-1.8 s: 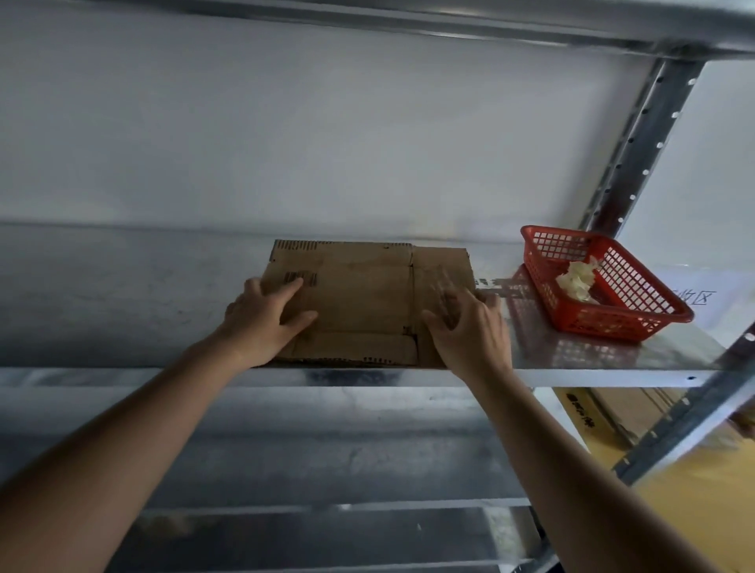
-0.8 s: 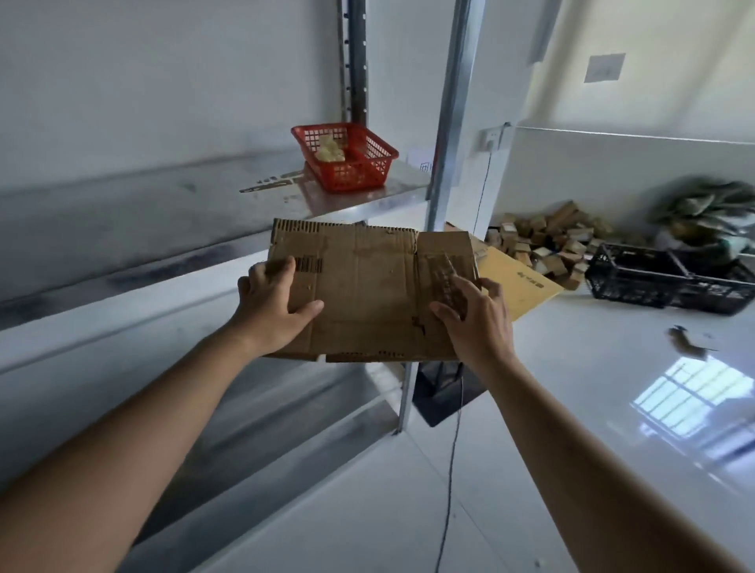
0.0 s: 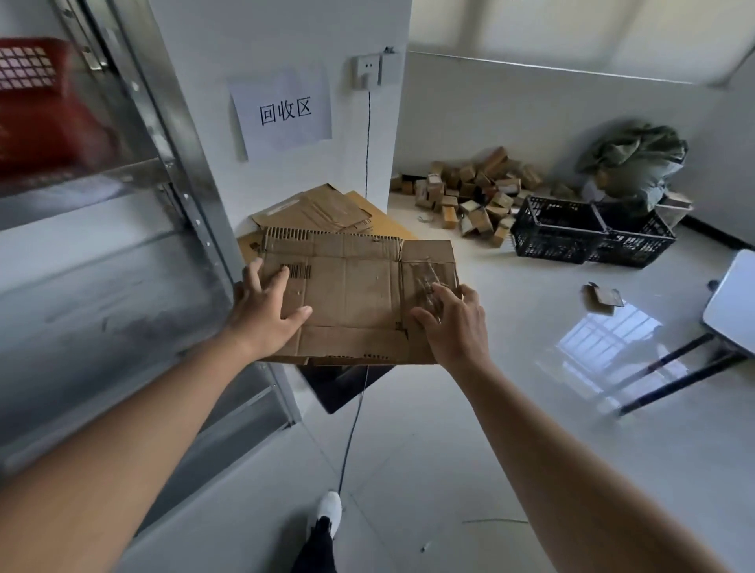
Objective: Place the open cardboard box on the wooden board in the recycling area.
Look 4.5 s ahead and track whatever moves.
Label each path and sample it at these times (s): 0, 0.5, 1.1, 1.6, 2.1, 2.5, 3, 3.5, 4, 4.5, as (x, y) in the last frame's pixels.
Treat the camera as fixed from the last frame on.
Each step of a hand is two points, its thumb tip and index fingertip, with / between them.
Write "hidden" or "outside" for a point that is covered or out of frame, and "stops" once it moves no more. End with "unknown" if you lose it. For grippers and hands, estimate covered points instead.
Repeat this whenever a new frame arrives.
flattened brown cardboard box: (354, 298) (360, 236) (322, 221) (310, 229) (312, 232) (312, 229) (297, 232) stops
left hand: (309, 308)/(282, 269) (333, 239)/(316, 220) (310, 223)/(290, 214) (303, 231)/(288, 223) (302, 236)/(296, 219) (302, 231)/(297, 216) (309, 195)/(294, 188) (323, 164)/(304, 157) (358, 128)/(323, 110) (289, 174)/(205, 140)
right hand: (416, 309)/(436, 285) (401, 229)/(410, 214) (352, 211)/(351, 193) (339, 218)/(335, 203) (326, 222)/(318, 208) (327, 218)/(319, 204) (322, 187)/(316, 182) (334, 153)/(324, 147) (380, 108)/(352, 97) (319, 143)/(260, 126)

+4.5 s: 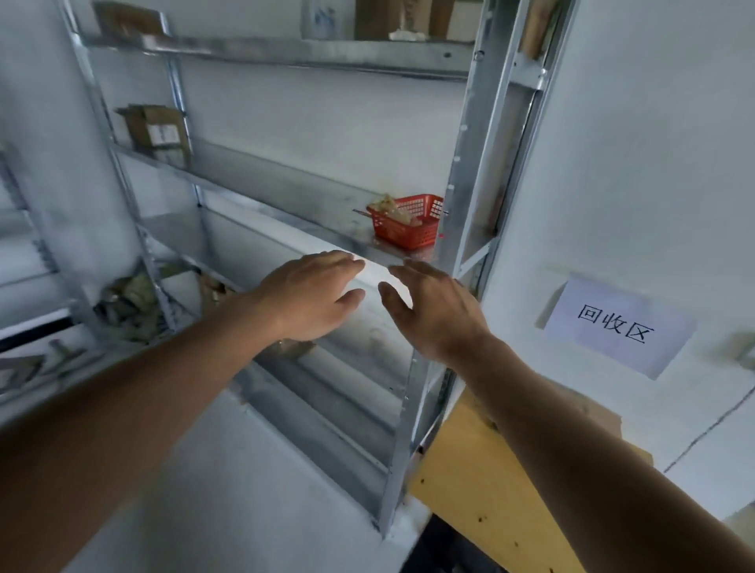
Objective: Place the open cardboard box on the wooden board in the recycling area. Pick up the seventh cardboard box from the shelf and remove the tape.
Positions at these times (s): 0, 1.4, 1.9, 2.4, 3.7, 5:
small brown cardboard box with white label: (162, 130) (162, 130) (162, 130) (162, 130) (177, 134) (202, 143)
left hand: (364, 285)/(363, 254) (115, 133)/(116, 122) (103, 132)/(107, 125) (120, 128)/(122, 128) (135, 134)/(146, 126) (183, 146)/(201, 138)
right hand: (382, 283)/(390, 265) (126, 129)/(136, 125) (114, 134)/(126, 131) (127, 131)/(138, 126) (142, 126)/(163, 121) (176, 137)/(183, 114)

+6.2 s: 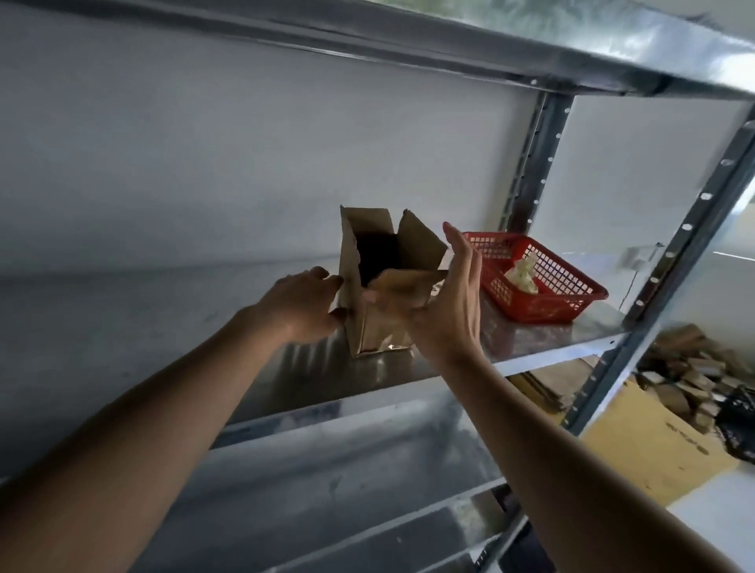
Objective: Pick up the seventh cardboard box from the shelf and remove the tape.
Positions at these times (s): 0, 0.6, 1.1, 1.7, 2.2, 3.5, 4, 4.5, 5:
small brown cardboard box with white label: (387, 287) (412, 279) (354, 252) (331, 301) (349, 305) (331, 315) (332, 312) (340, 314) (341, 312)
left hand: (346, 310)/(343, 278) (355, 319)/(350, 300) (325, 259)/(309, 234) (340, 286)/(345, 240) (317, 287)/(354, 265) (317, 274)/(341, 269) (321, 276)/(350, 271) (312, 287)/(372, 270) (317, 280)/(364, 272)
right hand: (368, 296)/(443, 228) (409, 282)/(382, 239) (364, 284)/(399, 217) (367, 283)/(356, 312) (365, 304)/(379, 296) (359, 298)/(359, 303) (389, 285)/(383, 255) (386, 294)/(378, 280) (402, 274)/(385, 269)

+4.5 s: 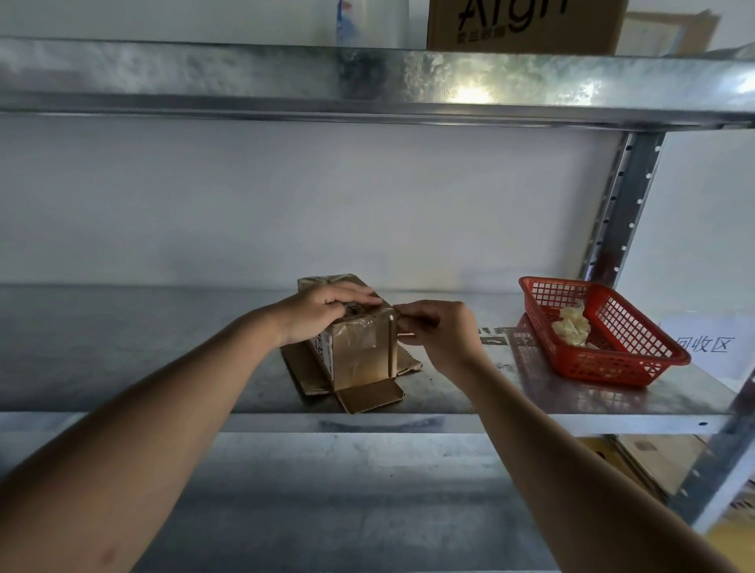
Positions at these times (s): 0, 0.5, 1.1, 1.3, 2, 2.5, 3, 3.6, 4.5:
small brown cardboard box with white label: (348, 336) (351, 334) (355, 335) (357, 334) (359, 333) (340, 337) (335, 330) stops
strip of clear packing tape: hidden hidden hidden hidden (386, 310) (385, 307) (389, 291) (386, 322) (382, 328)
left hand: (339, 311)/(384, 301) (344, 306)/(381, 303) (355, 300)/(387, 298) (361, 302)/(394, 286) (367, 300)/(377, 313) (364, 303)/(377, 293) (370, 293)/(382, 293) (376, 298)/(380, 285) (373, 295)/(380, 284)
right hand: (404, 326)/(394, 311) (414, 307)/(402, 302) (407, 298)/(403, 300) (412, 302)/(411, 301) (399, 306)/(396, 300) (397, 298)/(392, 297) (401, 286)/(391, 294) (385, 321)/(388, 324) (384, 324)/(386, 329)

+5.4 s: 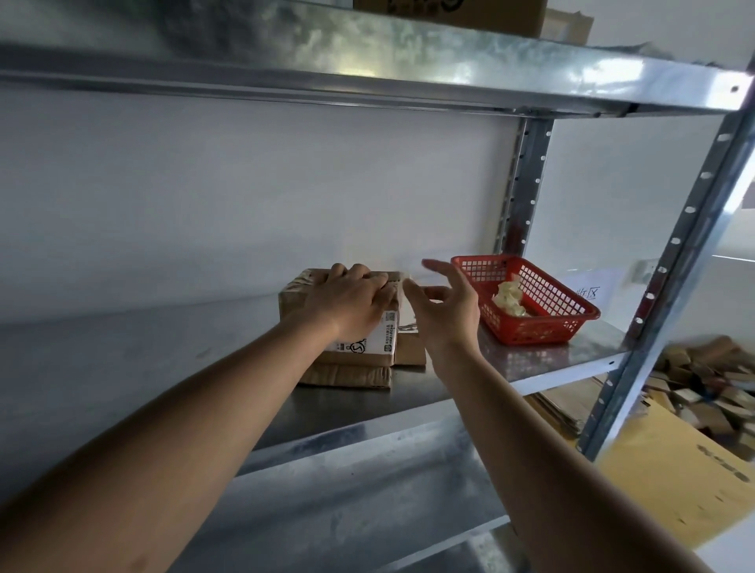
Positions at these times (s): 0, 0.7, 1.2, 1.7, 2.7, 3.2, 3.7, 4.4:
small brown cardboard box with white label: (342, 324) (411, 312) (414, 314) (420, 318) (339, 327) stops
strip of clear packing tape: (405, 295) (494, 300) (506, 297) hidden hidden hidden hidden hidden
left hand: (390, 286)/(384, 276) (453, 271)/(436, 270) (455, 274)/(438, 273) (436, 276)/(432, 266) (339, 282)/(329, 281) (342, 284)/(354, 273) (340, 284)/(350, 273) (365, 288)/(378, 278)
right hand: (405, 276)/(420, 263) (502, 284)/(509, 295) (507, 292)/(509, 282) (462, 303)/(455, 284) (359, 323)/(360, 292) (379, 311)/(376, 291) (396, 292)/(377, 287) (394, 305)/(386, 296)

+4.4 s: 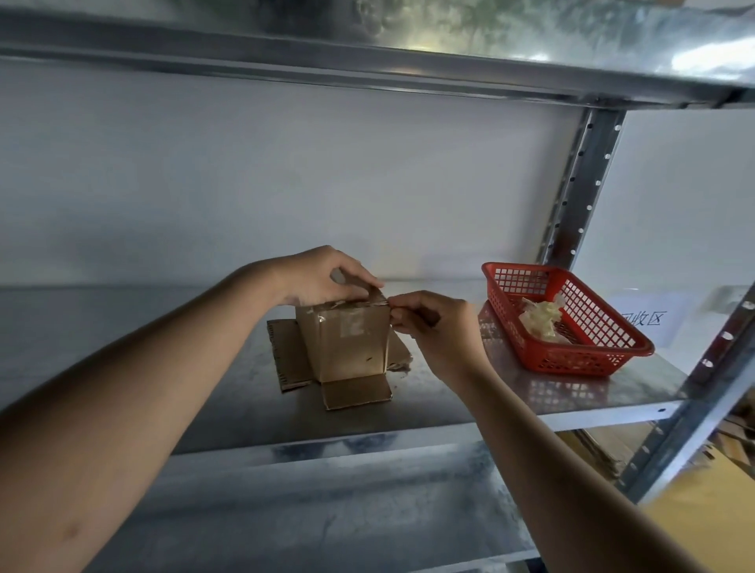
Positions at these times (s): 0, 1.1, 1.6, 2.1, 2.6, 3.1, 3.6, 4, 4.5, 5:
small brown cardboard box with white label: (342, 328) (345, 327) (342, 326) (338, 332) (325, 325) (313, 325) (321, 324) (327, 323) stops
left hand: (370, 290)/(386, 281) (367, 290)/(386, 291) (364, 290)/(382, 295) (336, 287)/(361, 269) (330, 277)/(342, 268) (327, 271)/(336, 272) (320, 271)/(341, 269) (327, 275)/(346, 269) (356, 289)/(358, 263) (359, 292)/(366, 265)
right hand: (399, 313)/(389, 303) (401, 294)/(407, 295) (397, 296)/(373, 299) (370, 306)/(358, 298) (380, 293)/(355, 287) (341, 321)/(328, 315) (340, 311)/(336, 315) (391, 297)/(384, 295) (378, 297)/(378, 297) (395, 300)/(383, 295)

